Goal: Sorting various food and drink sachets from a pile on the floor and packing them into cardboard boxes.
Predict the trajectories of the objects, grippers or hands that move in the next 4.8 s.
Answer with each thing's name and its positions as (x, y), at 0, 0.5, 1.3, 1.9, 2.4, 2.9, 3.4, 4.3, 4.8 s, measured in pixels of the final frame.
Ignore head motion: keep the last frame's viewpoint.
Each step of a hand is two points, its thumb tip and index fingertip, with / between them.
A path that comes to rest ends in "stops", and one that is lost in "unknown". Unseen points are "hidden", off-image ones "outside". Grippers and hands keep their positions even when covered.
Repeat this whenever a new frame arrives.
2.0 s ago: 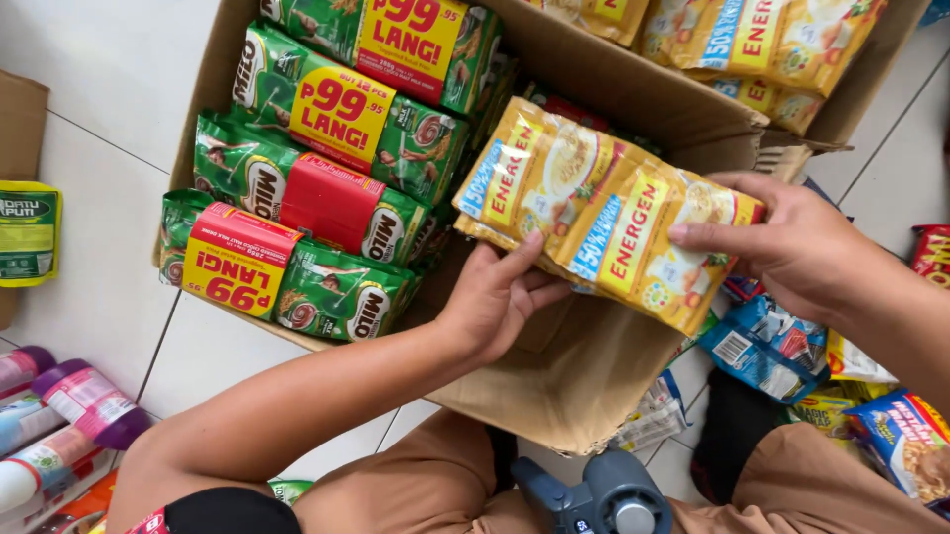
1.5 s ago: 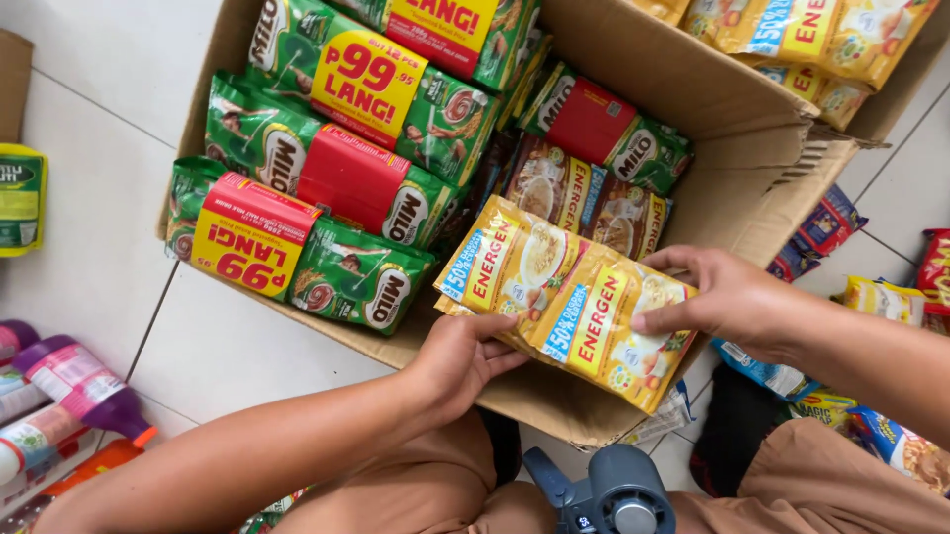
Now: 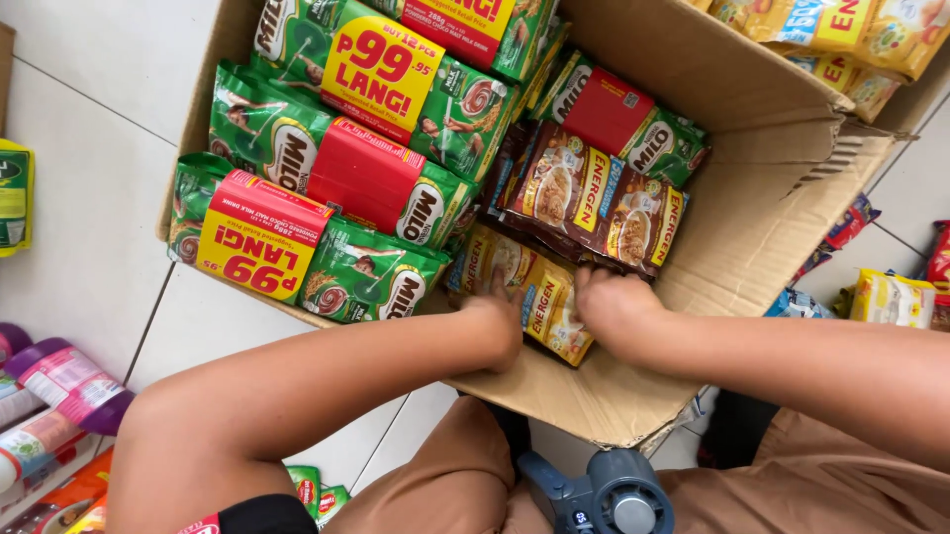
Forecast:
yellow Energen sachet bundle: (522, 291) (531, 284) (497, 278) stops
left hand: (508, 357)/(517, 286) (497, 346)/(531, 285) (597, 391)/(579, 322) outside/(926, 288) (917, 235)/(868, 222) (920, 208)/(898, 212) outside outside (815, 248)/(815, 213)
right hand: (585, 314)/(594, 284) (582, 316)/(571, 296) (675, 368)/(664, 343) (947, 327)/(944, 303) (949, 296)/outside outside outside outside outside

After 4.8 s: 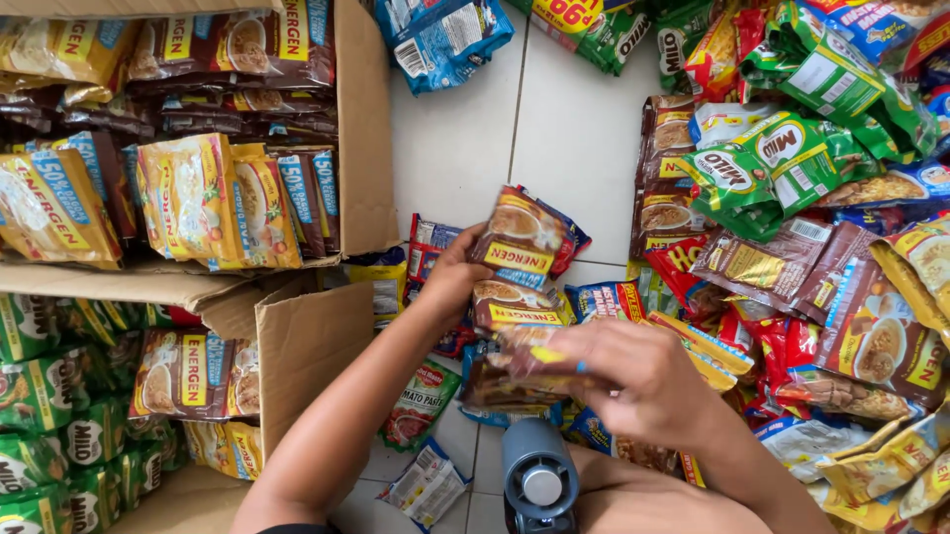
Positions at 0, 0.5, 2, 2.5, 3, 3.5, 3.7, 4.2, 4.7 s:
brown Energen sachet strip: (520, 297) (551, 284) (499, 336) outside outside outside outside outside (63, 475)
left hand: (490, 270)/(495, 225) (535, 331)/(489, 251) (457, 355)/(492, 261) outside/(275, 431) outside outside/(176, 485) outside/(201, 453) outside/(108, 470) (158, 444)/(98, 366)
right hand: (577, 389)/(551, 354) (582, 276)/(592, 255) (551, 341)/(526, 258) (416, 506)/(334, 414) outside/(134, 512) outside/(214, 485) outside/(226, 468) outside/(153, 456) (228, 445)/(151, 360)

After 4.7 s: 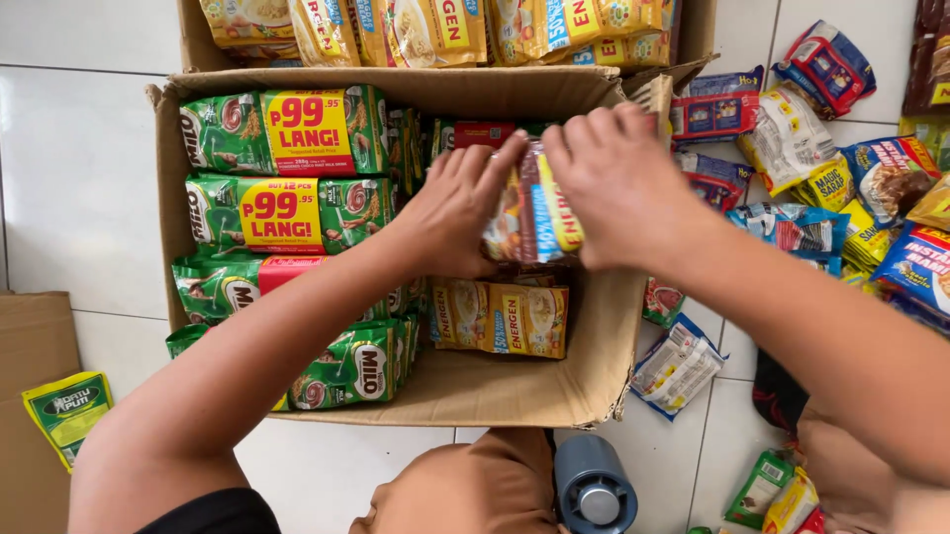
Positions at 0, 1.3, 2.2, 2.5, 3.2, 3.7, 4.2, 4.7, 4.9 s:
brown Energen sachet strip: (527, 205) (495, 140) (537, 158) stops
left hand: (497, 258)/(515, 132) (471, 286)/(470, 272) (461, 268)/(460, 244) (648, 232)/(645, 194) outside outside outside (933, 338)/outside outside
right hand: (601, 236)/(562, 128) (540, 172)/(548, 151) (612, 308)/(624, 298) (810, 344)/(808, 330) outside outside outside outside outside

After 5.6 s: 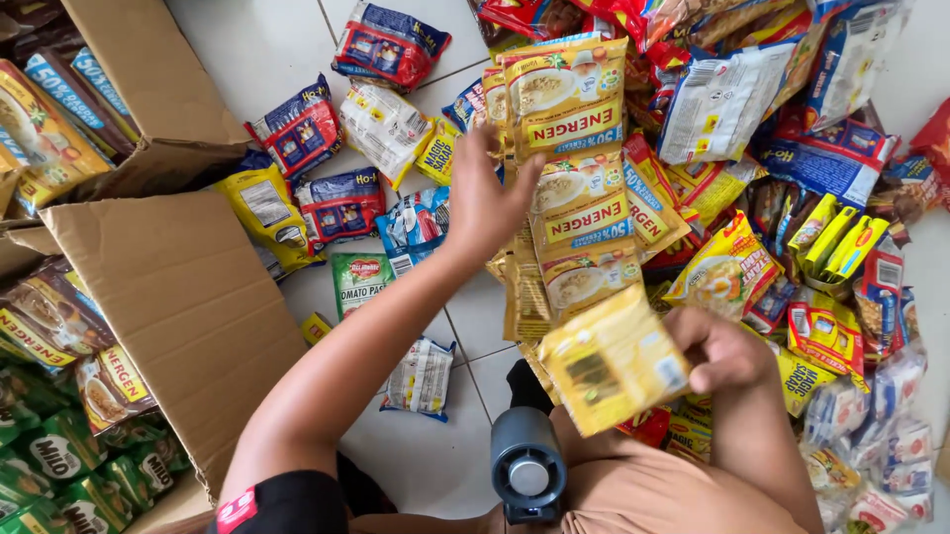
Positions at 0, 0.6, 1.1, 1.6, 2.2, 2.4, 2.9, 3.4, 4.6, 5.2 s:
yellow Energen sachet strip: (606, 349) (590, 206) (579, 203) (577, 247) (558, 256) (566, 252) (490, 277) (519, 291) (233, 410) outside
left hand: (540, 168)/(511, 133) (574, 138)/(579, 106) (560, 257)/(546, 213) (529, 252)/(524, 238) (469, 255)/(457, 201) (483, 263)/(459, 213) (425, 203)/(473, 203) (463, 232)/(471, 225) (129, 436)/(170, 352) outside/(62, 474)
right hand: (698, 377)/(676, 367) (637, 208)/(669, 144) (616, 228)/(605, 173) (617, 290)/(609, 237) (586, 251)/(605, 217) (594, 250)/(612, 219) (567, 355)/(521, 331) (602, 373)/(612, 304) (389, 355)/(379, 296) (124, 508)/(99, 458)

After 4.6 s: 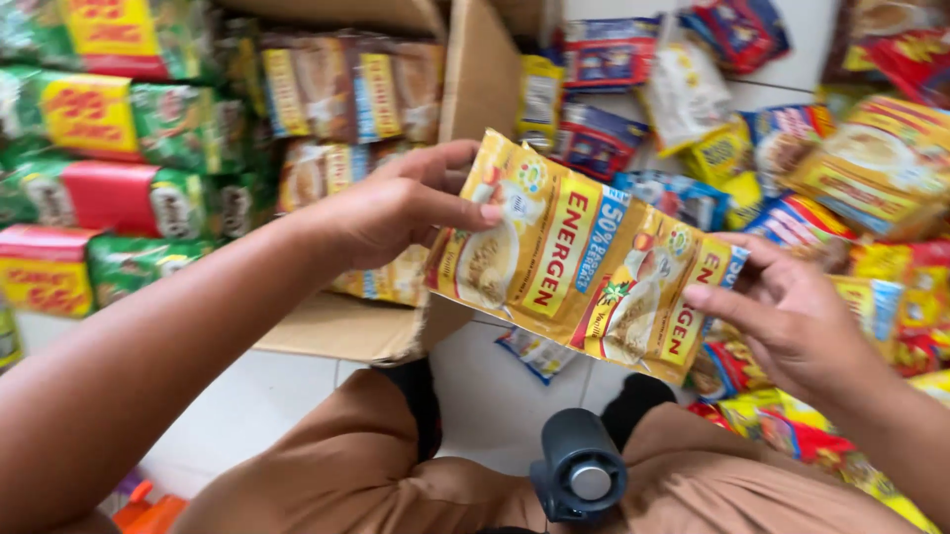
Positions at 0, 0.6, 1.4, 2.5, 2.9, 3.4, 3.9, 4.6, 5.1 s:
yellow Energen sachet strip: (582, 255) (326, 279) (342, 276) (344, 261) stops
yellow Energen sachet strip: (864, 309) (864, 309) (864, 309) (864, 309) (798, 324) (777, 322) (754, 323) (796, 348) (758, 313)
left hand: (491, 218)/(517, 169) (267, 262)/(301, 209) (329, 288)/(331, 250) (640, 339)/(635, 275) (755, 316)/(784, 270) (760, 322)/(754, 307) (814, 295)/(810, 274) (821, 303)/(823, 275) (760, 300)/(769, 209)
right hand: (694, 298)/(691, 241) (393, 273)/(392, 218) (403, 274)/(400, 257) (737, 372)/(731, 350) (811, 365)/(836, 322) (748, 359)/(846, 311) (807, 340)/(800, 321) (905, 370)/(875, 330) (835, 359)/(830, 337)

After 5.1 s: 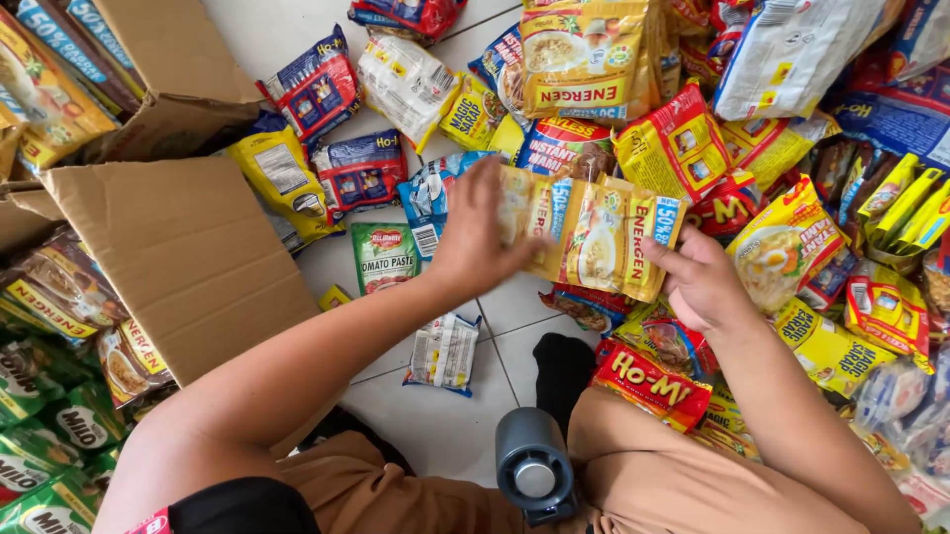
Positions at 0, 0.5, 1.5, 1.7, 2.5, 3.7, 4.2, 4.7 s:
yellow Energen sachet strip: (586, 230) (590, 228) (468, 270) (345, 333) (206, 443) (184, 451) (186, 428) (186, 428)
left hand: (543, 240)/(496, 159) (568, 269)/(623, 182) (344, 359)/(340, 316) (186, 469)/(164, 424) outside/(138, 529) (180, 503)/(154, 476) (311, 369)/(286, 318) (596, 107)/(572, 17)
right hand: (648, 242)/(641, 221) (617, 282)/(663, 216) (530, 338)/(448, 259) (409, 409)/(291, 329) (216, 482)/(133, 454) (226, 511)/(223, 494) (428, 286)/(412, 250) (619, 109)/(628, 79)

